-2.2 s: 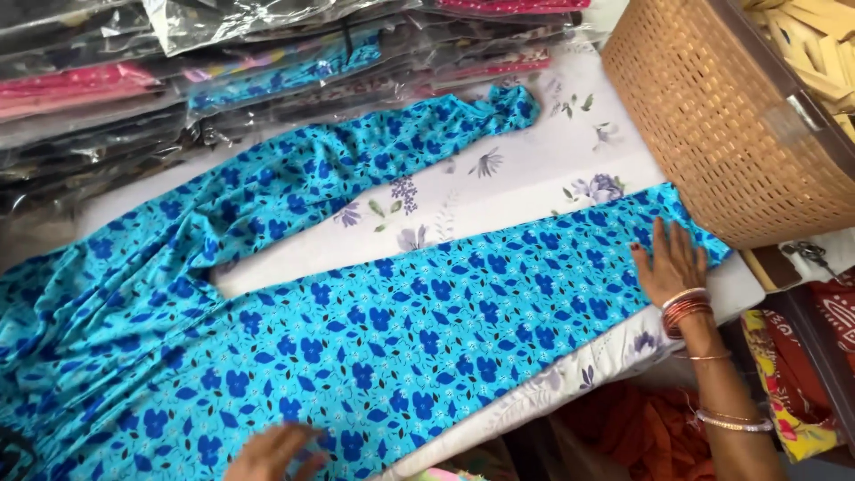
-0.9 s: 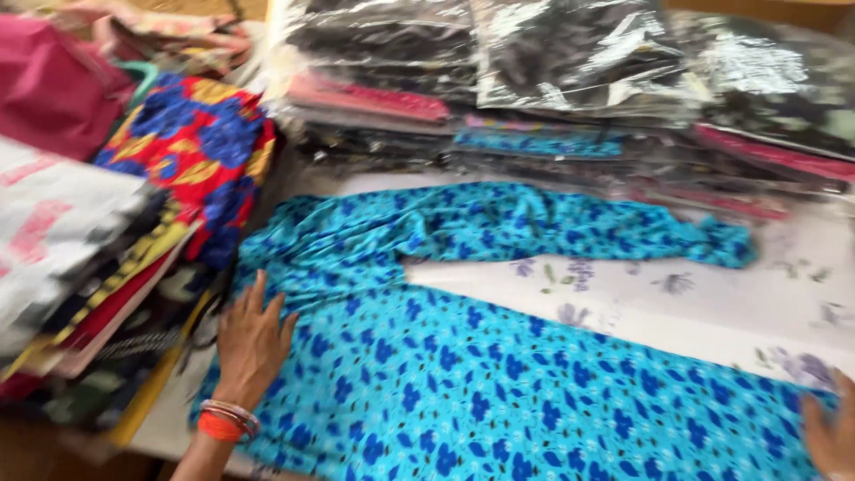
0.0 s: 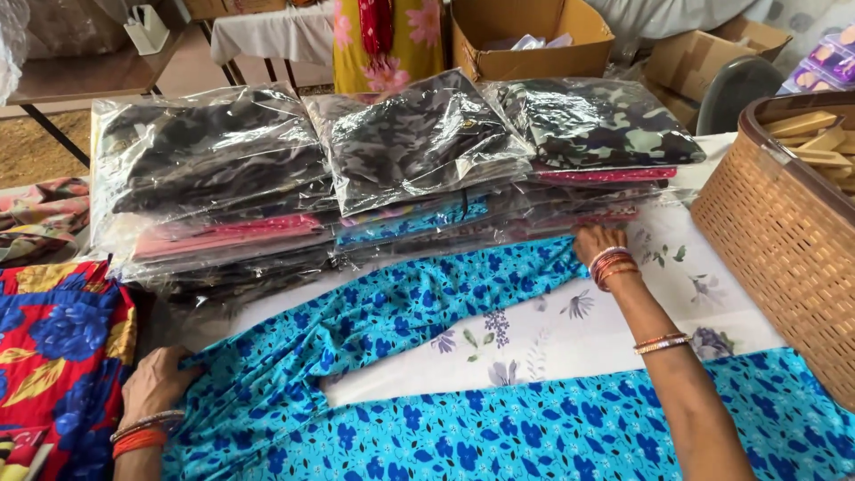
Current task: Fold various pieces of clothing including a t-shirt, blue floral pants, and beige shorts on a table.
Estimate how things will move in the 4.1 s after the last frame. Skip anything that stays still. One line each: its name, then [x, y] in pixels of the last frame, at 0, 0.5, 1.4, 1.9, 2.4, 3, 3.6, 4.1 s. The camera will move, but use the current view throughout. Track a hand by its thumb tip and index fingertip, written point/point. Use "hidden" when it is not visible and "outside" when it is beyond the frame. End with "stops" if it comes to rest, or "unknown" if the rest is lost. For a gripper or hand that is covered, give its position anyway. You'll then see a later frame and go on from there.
blue floral pants: [427, 414] [406, 404] [419, 455] [432, 461] [434, 478] outside outside [450, 480]
left hand: [203, 367]/[190, 355] outside unknown
right hand: [580, 239]/[581, 238] [663, 250]/[664, 240] [787, 333]/[805, 326] outside/[839, 454] [837, 429]/[811, 413] [755, 406]/[760, 389] [793, 390]/[794, 389] [801, 388]/[801, 377]

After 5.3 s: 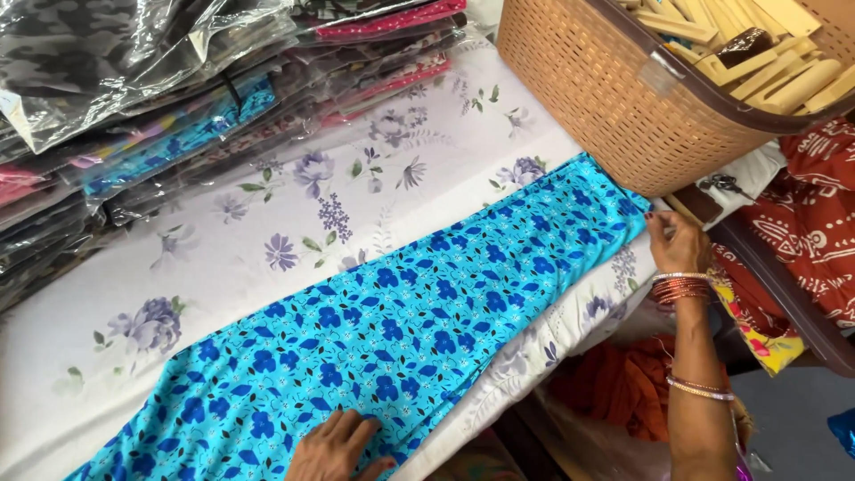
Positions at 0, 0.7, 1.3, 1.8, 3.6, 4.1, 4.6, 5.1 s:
blue floral pants: [347, 347] [346, 348] [353, 349] [355, 356] [319, 400] [302, 394] [313, 400] [318, 403]
left hand: [390, 459]/[374, 424] [395, 435]/[391, 429] [399, 436]/[397, 431] [395, 406]/[388, 389] outside outside outside outside
right hand: [651, 213]/[662, 212] [635, 206]/[650, 203] [630, 205]/[656, 199] [640, 196]/[655, 183] [530, 264]/[516, 250] outside/[333, 476] outside outside/[283, 461]

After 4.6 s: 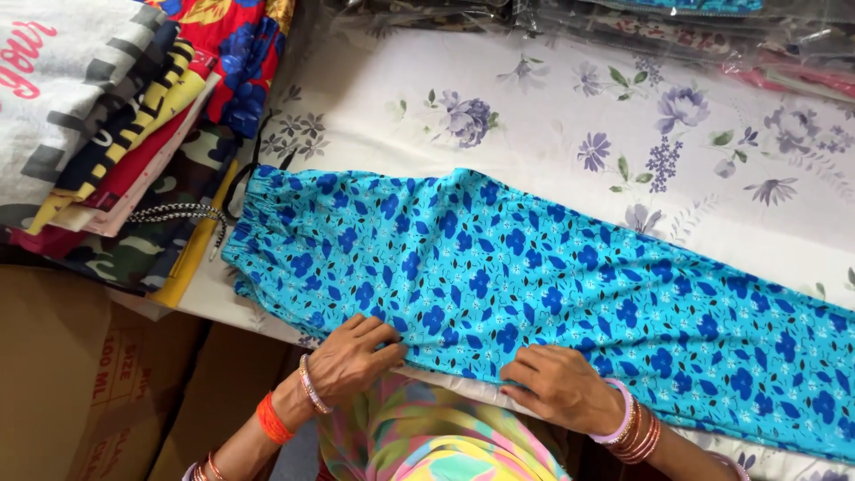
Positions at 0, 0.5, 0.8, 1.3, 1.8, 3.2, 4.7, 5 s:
blue floral pants: [541, 294] [527, 294] [526, 294] [528, 276] [517, 279] [526, 272] [531, 285] [531, 285]
left hand: [388, 367]/[399, 356] [263, 308]/[277, 291] [250, 286]/[271, 252] [322, 178]/[302, 171] [319, 167]/[300, 166] [315, 145]/[292, 144] [505, 192]/[521, 156] [508, 189]/[523, 153]
right hand: [506, 392]/[510, 379] [504, 375]/[492, 311] [493, 372]/[479, 312] [454, 158]/[472, 151] [436, 174]/[446, 153] [444, 164]/[440, 142] [580, 449]/[592, 383] [590, 449]/[603, 391]

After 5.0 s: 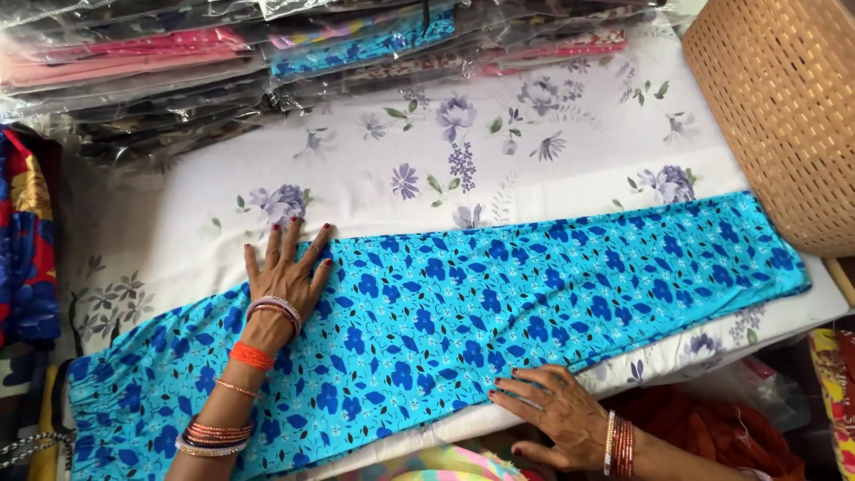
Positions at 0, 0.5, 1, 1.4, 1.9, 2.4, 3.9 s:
left hand: [330, 263]/[326, 226] [422, 316]/[416, 262] [415, 281]/[406, 226] [482, 365]/[494, 315] [507, 347]/[518, 293] [394, 222]/[389, 182] [203, 327]/[159, 295]
right hand: [515, 450]/[497, 391] [529, 369]/[527, 306] [561, 352]/[555, 302] [705, 255]/[723, 222] [575, 277]/[579, 233] [704, 215]/[721, 181] [404, 437]/[357, 406]

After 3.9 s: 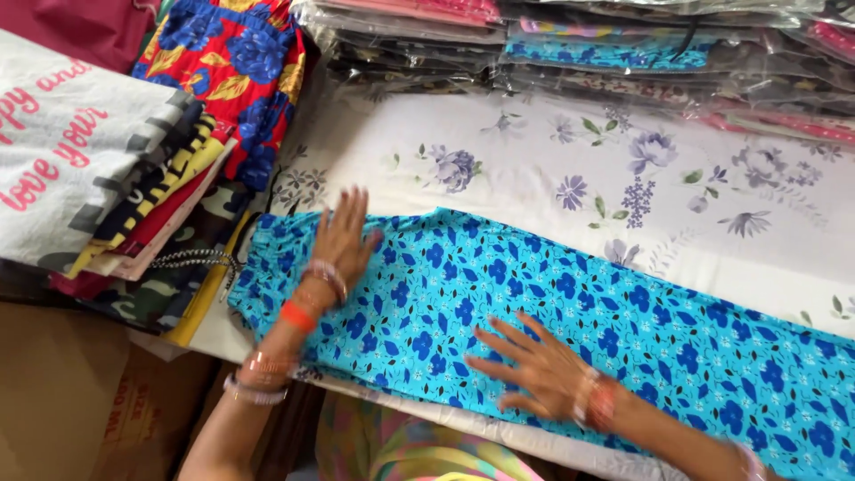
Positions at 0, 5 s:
blue floral pants: [528, 321] [540, 296]
left hand: [380, 228]/[364, 188] [401, 352]/[403, 317]

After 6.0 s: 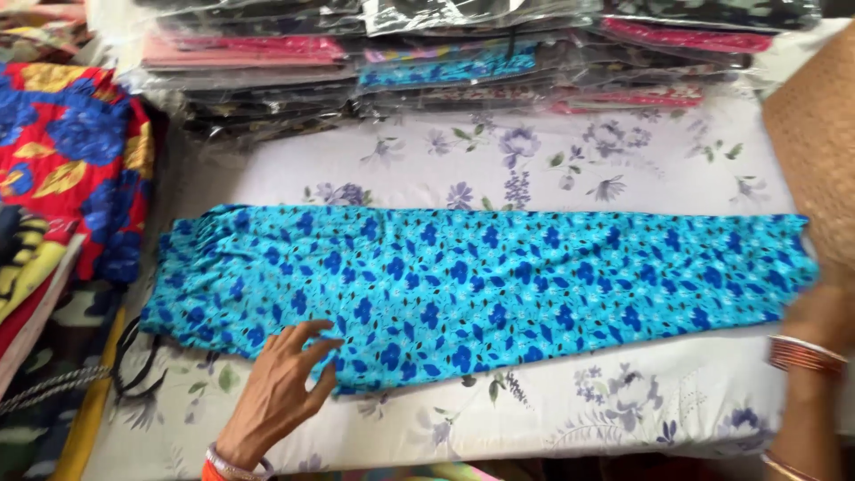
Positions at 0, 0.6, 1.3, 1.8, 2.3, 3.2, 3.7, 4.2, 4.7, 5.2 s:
left hand: [336, 364]/[345, 337] [398, 248]/[391, 204] [383, 238]/[385, 224] [350, 301]/[329, 249] [201, 235]/[172, 202] unknown
right hand: [807, 279]/[806, 257] [699, 227]/[724, 199] [750, 248]/[790, 223] unknown

